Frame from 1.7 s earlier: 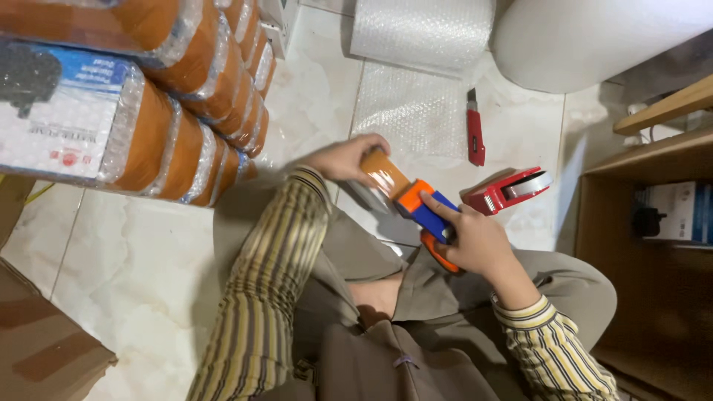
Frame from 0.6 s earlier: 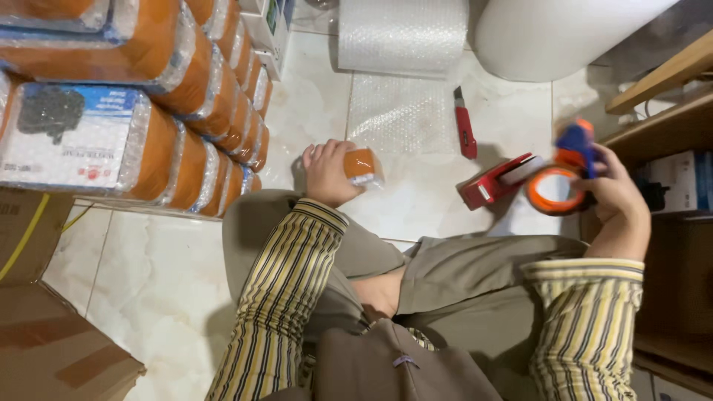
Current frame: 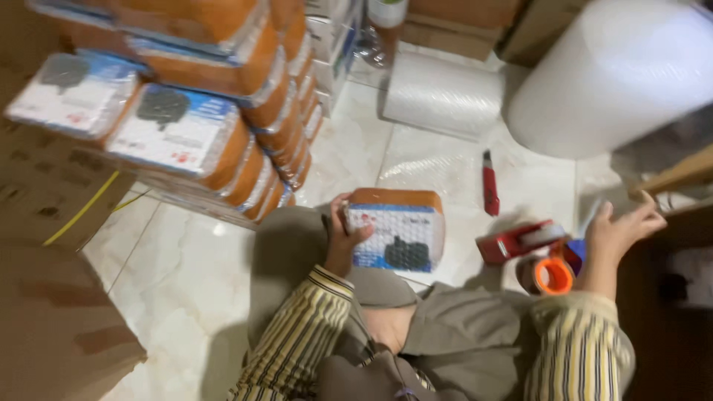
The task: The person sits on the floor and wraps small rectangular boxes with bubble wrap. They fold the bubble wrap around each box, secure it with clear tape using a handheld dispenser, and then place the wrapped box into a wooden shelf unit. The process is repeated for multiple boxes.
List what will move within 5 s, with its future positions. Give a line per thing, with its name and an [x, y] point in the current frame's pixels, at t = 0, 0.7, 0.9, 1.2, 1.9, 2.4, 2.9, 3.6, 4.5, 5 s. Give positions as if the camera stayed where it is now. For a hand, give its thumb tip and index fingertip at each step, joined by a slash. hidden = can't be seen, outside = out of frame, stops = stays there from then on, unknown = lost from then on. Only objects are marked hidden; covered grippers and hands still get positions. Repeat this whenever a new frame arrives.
bubble-wrapped box with brown tape: [393, 231] [282, 236] [106, 175] [58, 66] outside hidden hidden hidden hidden hidden
red utility knife: [489, 185] [489, 185] [489, 185] [489, 185] [489, 185] [498, 191] [519, 181] [513, 192] stops
white and blue water pump box: [691, 278] [691, 278] [691, 278] [691, 278] [691, 278] [691, 278] [691, 278] outside [449, 215] [445, 149]
small bubble wrap roll: [443, 96] [443, 96] [443, 96] [443, 96] [443, 96] [443, 96] [443, 96] [443, 96] [443, 96] [451, 69]
bubble wrap sheet: [429, 165] [429, 165] [429, 165] [429, 165] [429, 165] [429, 165] [441, 196] [423, 212] [411, 213] [419, 193]
left hand: [373, 227]/[350, 196] [286, 258]/[247, 247] [145, 203]/[109, 204] [47, 53]/outside [204, 178]/[165, 157] [429, 226]/[437, 200] [415, 240]/[414, 219] [404, 259]/[399, 240] [417, 267]/[427, 255] [412, 269]/[422, 262]
right hand: [607, 217]/[631, 203] [339, 313]/[366, 230] [354, 299]/[356, 236] [382, 265]/[386, 217] [414, 246]/[405, 216] [485, 231]/[485, 210] [521, 208]/[526, 193] [687, 303]/outside [475, 186]/[491, 191] [469, 124]/[476, 133]

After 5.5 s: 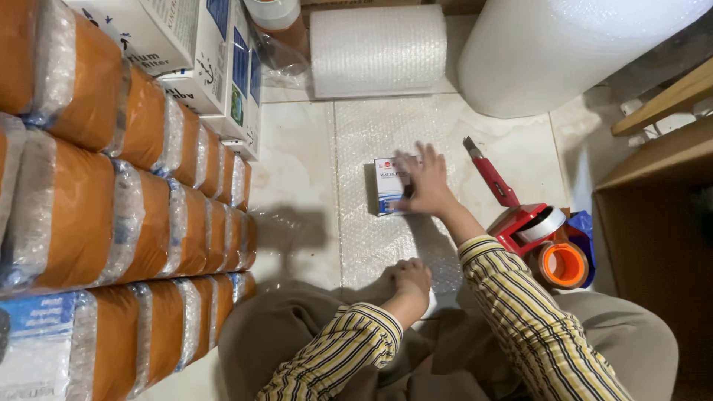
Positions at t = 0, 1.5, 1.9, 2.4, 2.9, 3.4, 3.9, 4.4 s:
white and blue water pump box: [401, 185] [397, 181] [397, 181] [397, 181] [397, 181] [406, 258] [407, 260] [419, 268]
small bubble wrap roll: [378, 51] [378, 51] [378, 51] [393, 126] [393, 137] stops
bubble wrap sheet: [390, 228] [396, 220] [400, 251] [418, 272] [418, 282] [412, 298] [411, 300] [418, 270]
left hand: [418, 284]/[420, 274] [408, 271]/[405, 264] [397, 285]/[399, 286] [412, 254]/[406, 252] [419, 287]/[414, 289] [433, 380]/[430, 373] [432, 381]/[429, 373] [420, 291]/[410, 294]
right hand: [394, 207]/[401, 152] [433, 278]/[418, 253] [433, 287]/[432, 282] [449, 245]/[440, 238] [427, 249]/[426, 233] [424, 293]/[392, 240] [424, 293]/[393, 240] [435, 300]/[437, 280]

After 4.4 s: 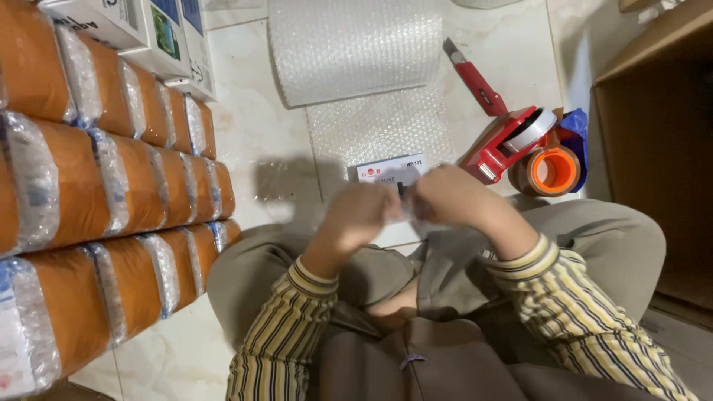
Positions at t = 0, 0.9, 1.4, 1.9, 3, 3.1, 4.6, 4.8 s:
red utility knife: [475, 79] [475, 79] [464, 71] [389, 106] [428, 131] [451, 128] [482, 79] [482, 79]
small bubble wrap roll: [356, 47] [356, 47] [356, 47] [356, 47] [356, 47] [356, 47] [355, 35] [343, 18]
bubble wrap sheet: [390, 200] [396, 203] [398, 193] [395, 197] [399, 202] [400, 203] [426, 194] [426, 194]
left hand: [397, 221]/[388, 226] [380, 165]/[378, 168] [378, 163]/[377, 166] [379, 167]/[350, 140] [384, 173]/[339, 142] [385, 173]/[338, 142] [386, 114]/[384, 90] [386, 104]/[378, 74]
right hand: [415, 228]/[416, 208] [405, 165]/[405, 158] [474, 108]/[480, 70] [404, 127]/[392, 104] [449, 141]/[444, 134] [477, 137]/[474, 128] [362, 203]/[371, 173] [362, 203]/[371, 172]

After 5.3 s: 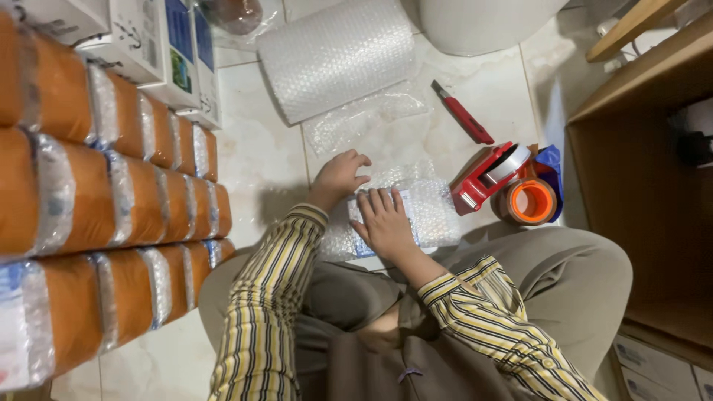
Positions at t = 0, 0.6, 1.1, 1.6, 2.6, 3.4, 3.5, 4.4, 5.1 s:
white and blue water pump box: [383, 223] [383, 223] [380, 215] [379, 215] [381, 218] [372, 233] [373, 232] [368, 202] [366, 204]
bubble wrap sheet: [401, 217] [380, 230] [376, 243] [375, 247] [380, 216] [387, 224] [388, 223] [364, 210] [361, 212]
left hand: [369, 178]/[367, 167] [382, 293]/[375, 270] [399, 315]/[397, 296] [397, 314]/[393, 303] [368, 187]/[367, 185] [369, 193]/[374, 192] [367, 191]/[375, 195] [365, 206]/[372, 198] [375, 210]/[372, 188]
right hand: [350, 223]/[359, 194] [389, 256]/[384, 238] [382, 251]/[359, 194] [384, 258]/[362, 199] [394, 178]/[396, 176] [367, 214]/[365, 200] [365, 215]/[365, 200] [380, 194]/[378, 187] [375, 194]/[382, 197]

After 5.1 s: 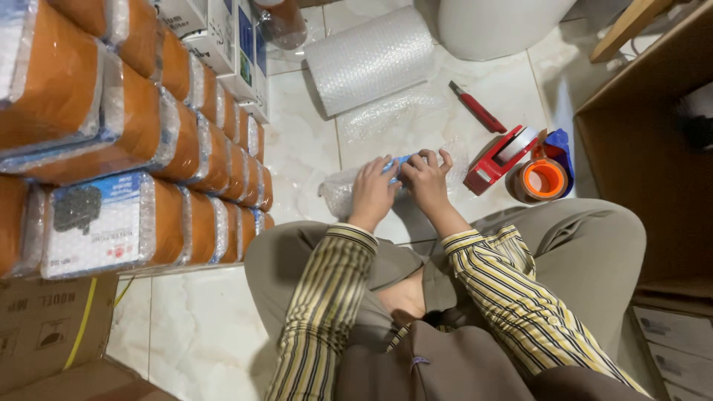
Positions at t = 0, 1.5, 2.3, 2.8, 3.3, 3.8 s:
left hand: [399, 182]/[397, 164] [392, 182]/[401, 180] [390, 180]/[376, 174] [353, 176]/[331, 168] [391, 180]/[360, 165] [392, 177]/[385, 180]
right hand: [399, 175]/[405, 176] [487, 175]/[482, 178] [404, 183]/[412, 182] [379, 190]/[402, 135] [404, 162]/[418, 146] [409, 169]/[415, 164]

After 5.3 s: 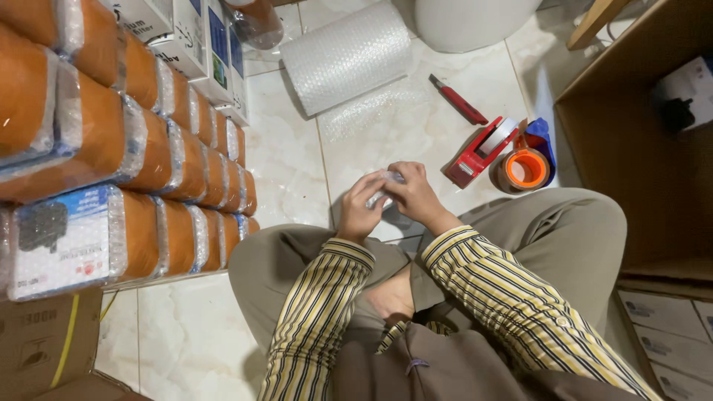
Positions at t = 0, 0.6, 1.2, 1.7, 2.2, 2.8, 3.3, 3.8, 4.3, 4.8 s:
white and blue water pump box: [384, 192] [386, 185] [389, 185] [386, 183] [387, 184] [387, 181] [384, 181] [388, 186] [383, 188] [380, 171]
bubble wrap sheet: [384, 194] [386, 188] [389, 188] [387, 187] [387, 186] [387, 183] [384, 184] [387, 179] [384, 182] [381, 166]
left hand: [389, 198]/[388, 181] [384, 200]/[390, 187] [386, 198]/[394, 193] [384, 196]/[395, 192] [392, 198]/[387, 199] [403, 197]/[391, 189] [399, 196]/[375, 174] [385, 195]/[344, 167] [397, 208]/[348, 157] [387, 193]/[356, 180]
right hand: [386, 192]/[384, 187] [403, 190]/[408, 177] [473, 163]/[474, 168] [435, 169]/[434, 170] [389, 189]/[407, 201] [391, 196]/[408, 200] [422, 181]/[422, 181] [420, 186]/[418, 171] [420, 201]/[404, 162] [407, 182]/[416, 154]

